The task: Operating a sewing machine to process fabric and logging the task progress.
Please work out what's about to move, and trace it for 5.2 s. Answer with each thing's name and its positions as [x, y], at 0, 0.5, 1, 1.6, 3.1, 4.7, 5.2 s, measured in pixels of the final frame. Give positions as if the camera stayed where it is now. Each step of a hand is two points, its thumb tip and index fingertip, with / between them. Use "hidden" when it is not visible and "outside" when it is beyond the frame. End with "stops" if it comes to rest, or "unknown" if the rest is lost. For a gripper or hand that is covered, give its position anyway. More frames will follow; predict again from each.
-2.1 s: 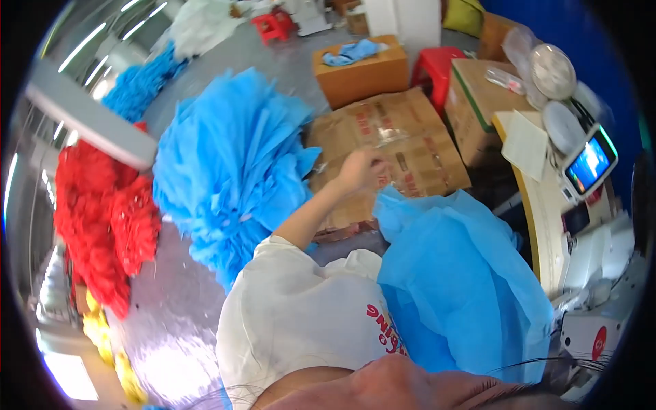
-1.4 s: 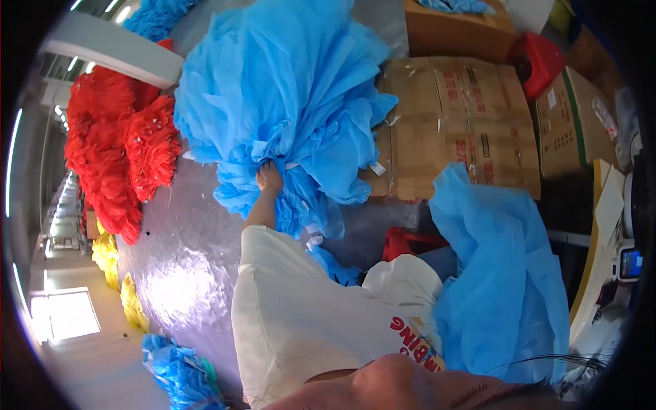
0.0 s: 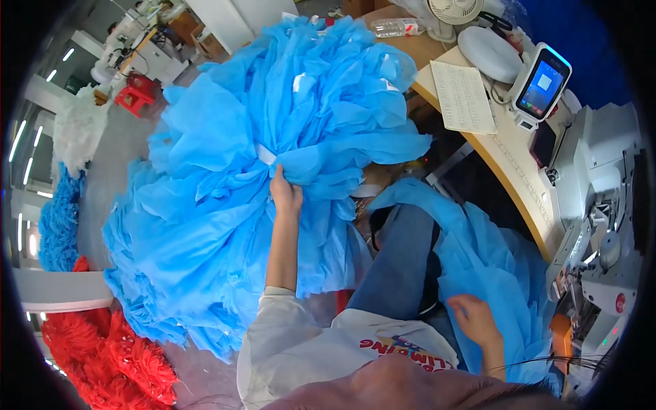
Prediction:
bundle of blue fabric: [282, 159] [286, 168] [300, 175] [286, 179] stops
long white fabric strip: [266, 156] [289, 163] [291, 168] [286, 171] [334, 205] [320, 181] [164, 167]
left hand: [275, 165]/[283, 160] [220, 196]/[230, 193] [265, 135]/[259, 120] [328, 202]/[333, 186] [338, 209]/[329, 203] [352, 211]/[341, 201] [114, 192]/[124, 173]
right hand: [458, 306]/[453, 302] [321, 181]/[319, 172] [322, 240]/[324, 229] [342, 205]/[340, 205] [366, 213]/[367, 216] [337, 173]/[339, 174] [336, 232]/[335, 226]

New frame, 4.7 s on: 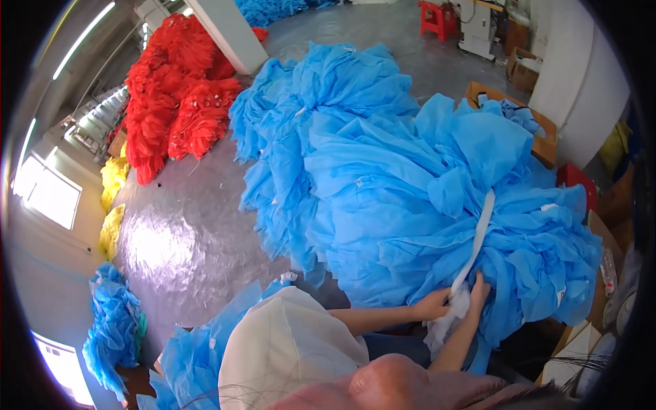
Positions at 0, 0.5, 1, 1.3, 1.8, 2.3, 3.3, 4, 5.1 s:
bundle of blue fabric: [451, 210] [451, 210] [451, 210] [461, 212] [460, 230] stops
long white fabric strip: [469, 261] [442, 101] [468, 296] [444, 308] outside [543, 326] [496, 245] [505, 267] [506, 274]
left hand: [453, 304]/[459, 290] [410, 57]/[433, 63] [440, 279]/[459, 266] [457, 238]/[484, 214] [448, 333]/[465, 336] [533, 110]/[540, 120] [473, 204]/[476, 216] [450, 296]/[459, 293] [443, 301]/[459, 279]
right hand: [480, 274]/[477, 274] [422, 289]/[425, 285] [466, 310]/[464, 297] [445, 336]/[445, 324] outside outside [435, 367]/[433, 363] [470, 324]/[466, 320] [456, 365]/[458, 356]

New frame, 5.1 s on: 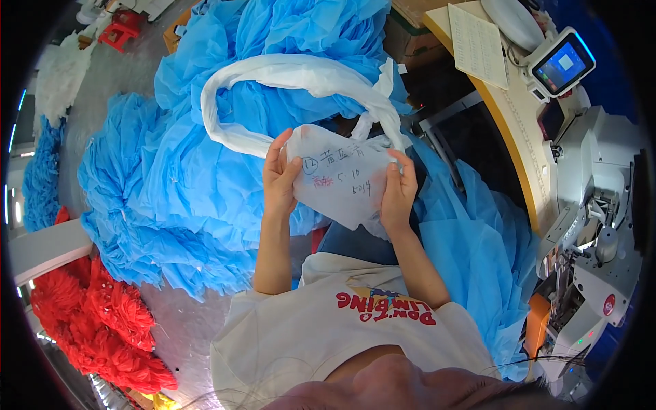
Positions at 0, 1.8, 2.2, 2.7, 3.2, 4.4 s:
long white fabric strip: [313, 75] [333, 80] [329, 85] stops
paper logbook: [478, 45] [478, 45] [478, 45] [478, 45] [470, 48] [465, 48]
left hand: [301, 159]/[289, 131] [326, 164]/[333, 137] [311, 152]/[312, 134] [468, 88]/[483, 77] [491, 100]/[495, 80] [488, 94]/[487, 79]
right hand: [394, 164]/[383, 159] [392, 193]/[393, 168] [441, 159]/[442, 144] [507, 72]/[506, 57] [508, 53]/[504, 60] [487, 53]/[494, 62]

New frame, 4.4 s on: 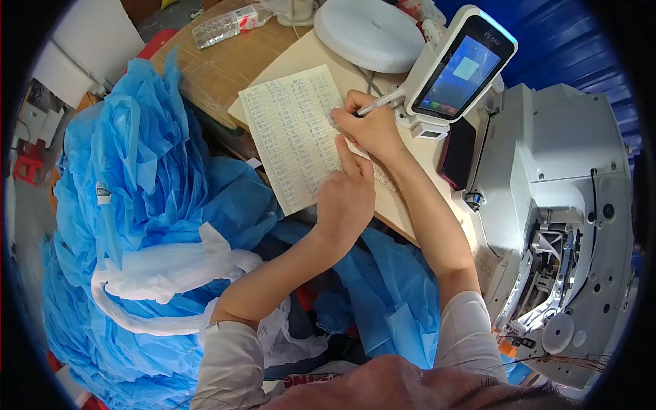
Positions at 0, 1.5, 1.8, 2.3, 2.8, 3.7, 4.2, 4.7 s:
right hand: [335, 116]/[350, 123] [341, 114]/[354, 122] [341, 115]/[354, 122] [342, 113]/[355, 121] [343, 114]/[354, 120] [347, 112]/[356, 118] [350, 110]/[357, 115] [384, 100]/[368, 84]

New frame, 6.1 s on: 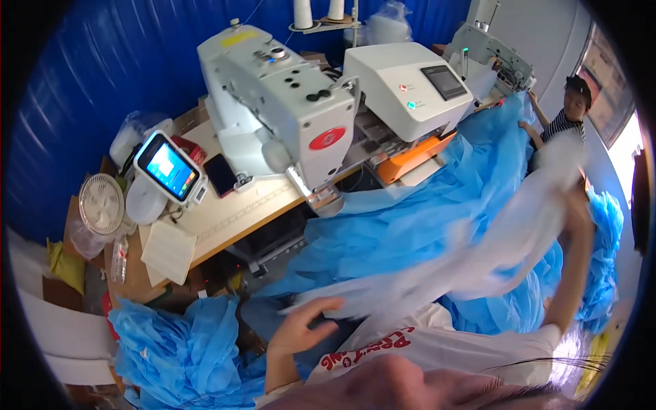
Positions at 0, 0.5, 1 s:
long white fabric strip: [497, 246] [447, 33] hidden
left hand: [336, 325]/[339, 301] [361, 292]/[362, 283] [449, 278]/[460, 270]
right hand: [557, 215]/[555, 208] [398, 38]/[392, 21] [565, 349]/[571, 348]

